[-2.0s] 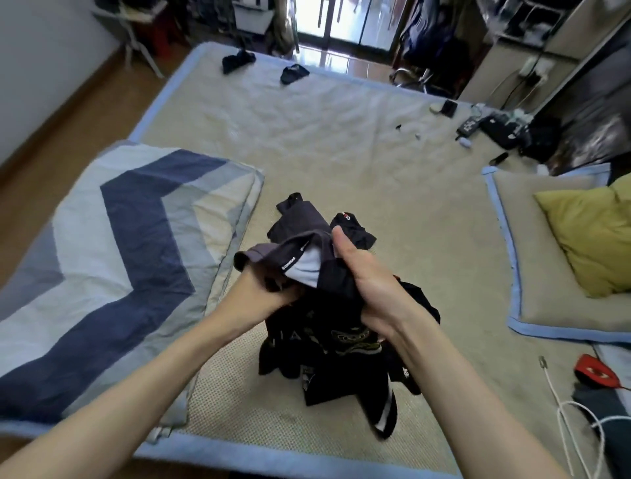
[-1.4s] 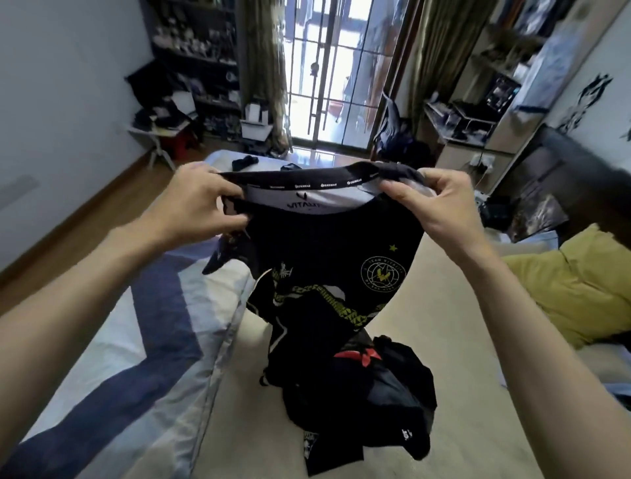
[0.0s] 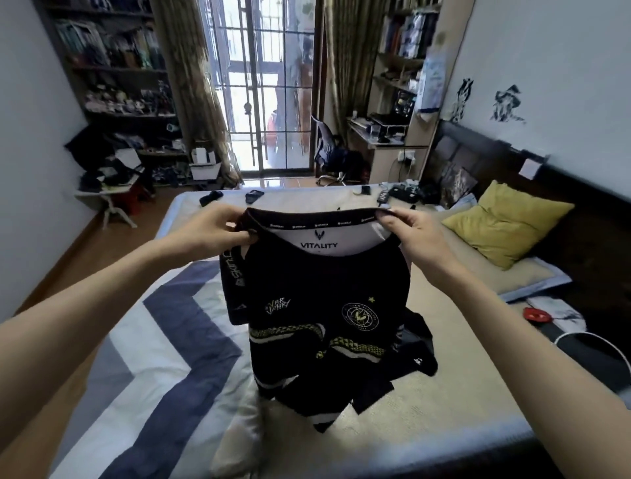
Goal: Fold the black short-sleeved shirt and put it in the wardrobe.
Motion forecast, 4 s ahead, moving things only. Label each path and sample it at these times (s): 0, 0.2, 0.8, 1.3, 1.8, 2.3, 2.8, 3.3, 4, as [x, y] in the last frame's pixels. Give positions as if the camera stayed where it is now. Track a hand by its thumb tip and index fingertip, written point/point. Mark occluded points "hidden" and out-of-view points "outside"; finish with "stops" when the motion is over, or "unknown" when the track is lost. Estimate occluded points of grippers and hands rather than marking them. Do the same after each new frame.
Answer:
black jersey with yellow chevron: [317, 326] [307, 353] [258, 454] [273, 452] [276, 371] [268, 369] [263, 376] [268, 378] [280, 376]
black jersey with red star: [409, 351] [409, 351] [409, 351] [409, 351] [409, 351] [409, 351] [409, 351] [409, 351] [372, 307]
left hand: [253, 239]/[268, 230] [239, 231]/[253, 225] [158, 272]/[191, 268] [217, 344]/[208, 358] [245, 304]/[226, 317] [238, 307]/[231, 313] [241, 304]/[238, 312] [251, 307]/[245, 298] [332, 350]/[322, 333]
right hand: [379, 215]/[369, 218] [379, 218]/[372, 232] [395, 336]/[380, 306] [341, 347]/[356, 359] [304, 311]/[310, 314] [291, 306]/[294, 310] [291, 305]/[297, 313] [321, 328]/[323, 322] [355, 321]/[355, 315]

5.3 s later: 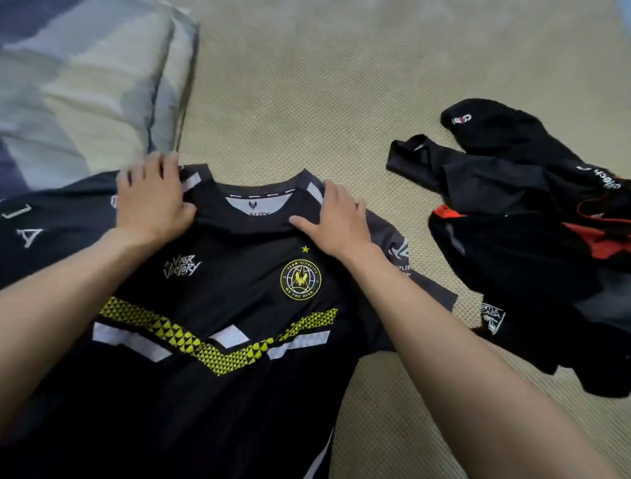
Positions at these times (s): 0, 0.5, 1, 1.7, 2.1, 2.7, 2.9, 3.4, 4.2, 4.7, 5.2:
black jersey with yellow chevron: [225, 341] [244, 346] [297, 295] [299, 288] [301, 277] [292, 307] [289, 307] [290, 332] [296, 368] [296, 336] [304, 352]
left hand: [184, 210]/[170, 165] [248, 195]/[249, 190] [258, 137]/[244, 136] [262, 115]/[260, 126] [244, 108]/[254, 104] [229, 348]/[228, 305] [171, 458]/[151, 397] outside [158, 377]/[145, 378] [104, 219]/[79, 223] [250, 242]/[232, 230]
right hand: [291, 212]/[329, 184] [362, 226]/[362, 213] [364, 158]/[382, 171] [363, 142]/[375, 146] [382, 115]/[384, 113] [344, 355]/[365, 372] [324, 475]/[355, 470] outside [430, 322]/[443, 310] [476, 261]/[483, 259] [370, 271]/[375, 243]

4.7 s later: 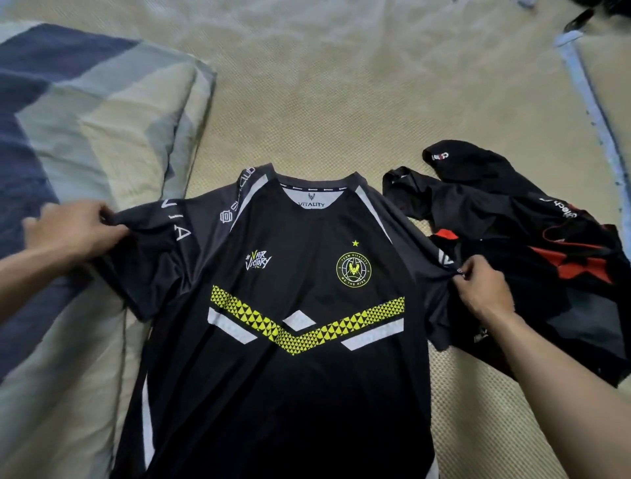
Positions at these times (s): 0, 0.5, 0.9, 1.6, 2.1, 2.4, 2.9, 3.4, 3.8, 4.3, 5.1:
black jersey with yellow chevron: [291, 346] [300, 351] [330, 347] [363, 331] [362, 333] [364, 329] [339, 308] [343, 300] [344, 299] [341, 319] [338, 337]
left hand: [120, 232]/[96, 235] [256, 249]/[241, 239] [299, 245]/[318, 221] [356, 174]/[348, 174] [333, 189]/[301, 179] [322, 187]/[313, 188] [266, 150]/[258, 148] [294, 159]/[290, 147] [302, 139]/[304, 141] [328, 259]/[329, 240] outside
right hand: [456, 279]/[462, 277] [360, 282]/[364, 257] [351, 284]/[351, 280] [490, 272]/[478, 272] [464, 289]/[479, 298] [483, 287]/[490, 284] [453, 234]/[454, 229] [466, 233]/[465, 235] [476, 237]/[478, 239] [382, 328]/[390, 327] outside

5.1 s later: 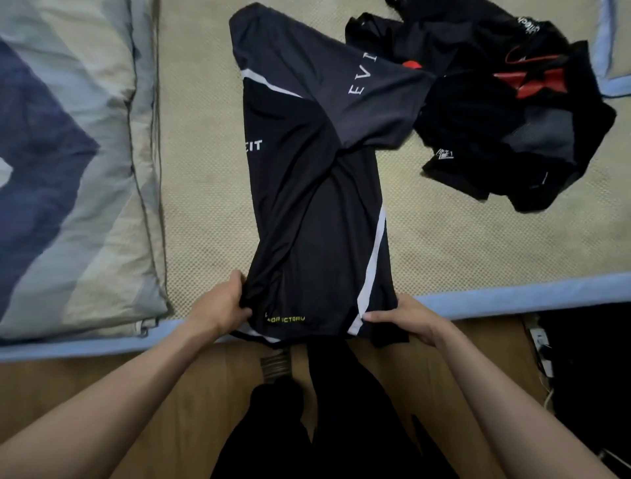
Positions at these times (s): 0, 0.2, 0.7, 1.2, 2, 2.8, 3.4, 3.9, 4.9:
black jersey with yellow chevron: [315, 178] [313, 186] [311, 210] [328, 208] [327, 191] [325, 195] [323, 183] [320, 161] [318, 155]
left hand: [247, 310]/[239, 289] [232, 302]/[226, 296] [213, 319]/[185, 354] [332, 359]/[294, 374] [299, 346]/[283, 326] [257, 317]/[252, 332] [276, 97]/[249, 80] [263, 45]/[265, 37] [271, 23]/[281, 20]
right hand: [363, 320]/[366, 309] [362, 330]/[361, 324] [375, 357]/[395, 352] [303, 315]/[289, 318] [373, 339]/[376, 332] [388, 314]/[399, 328] [391, 129]/[402, 135] [405, 129]/[405, 105] [368, 98]/[373, 106]

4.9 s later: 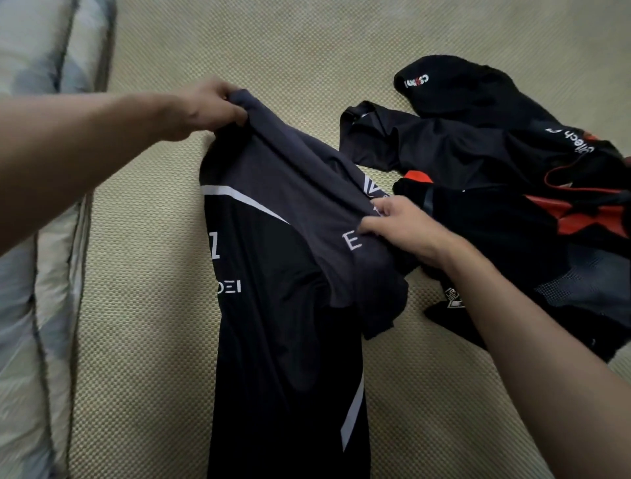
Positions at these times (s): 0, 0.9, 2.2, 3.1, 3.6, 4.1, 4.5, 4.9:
black jersey with yellow chevron: [291, 286] [296, 282] [279, 289] [281, 296] [282, 301] [285, 286] [283, 292] [284, 296]
left hand: [238, 120]/[252, 116] [264, 126]/[241, 123] [179, 136]/[156, 110] [325, 261]/[333, 234] [351, 214]/[351, 209] [306, 241]/[322, 249] [335, 206]/[347, 198] [323, 226]/[346, 227]
right hand: [359, 229]/[367, 234] [403, 232]/[429, 196] [365, 266]/[364, 251] [403, 188]/[409, 180] [414, 164]/[416, 151] [379, 231]/[398, 250] [383, 256]/[398, 267] [397, 269]/[417, 260]

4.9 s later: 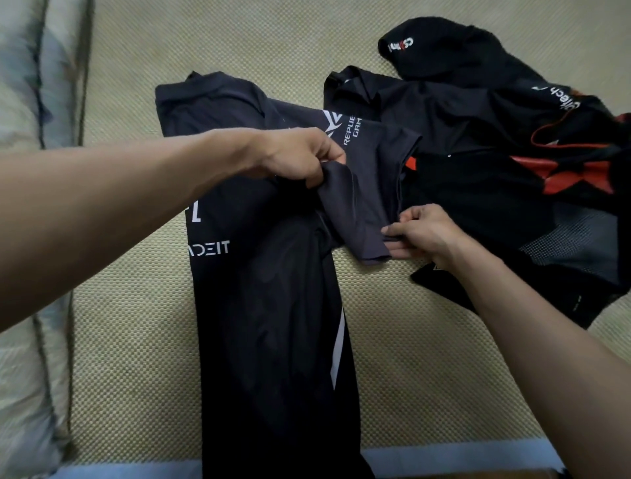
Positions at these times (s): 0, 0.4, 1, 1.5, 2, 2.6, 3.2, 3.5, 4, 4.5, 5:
black jersey with yellow chevron: [271, 262] [274, 258] [276, 257] [271, 251] [274, 243] [273, 250] [268, 237] [270, 266] [264, 297] [269, 306] [277, 309]
left hand: [305, 188]/[327, 188] [334, 155]/[368, 146] [262, 105]/[272, 90] [222, 79]/[223, 74] [186, 56]/[190, 59] [292, 149]/[300, 149] [303, 280]/[306, 274] [313, 407]/[333, 383] [306, 369]/[310, 364] [317, 386]/[324, 386] [338, 392]/[347, 395]
right hand: [383, 235]/[402, 223] [391, 159]/[391, 181] [406, 150]/[413, 153] [419, 141]/[416, 146] [419, 134]/[423, 150] [384, 217]/[398, 197] [378, 226]/[419, 204] [342, 362]/[349, 367] [317, 447]/[343, 459] [348, 433]/[357, 473] [341, 467]/outside

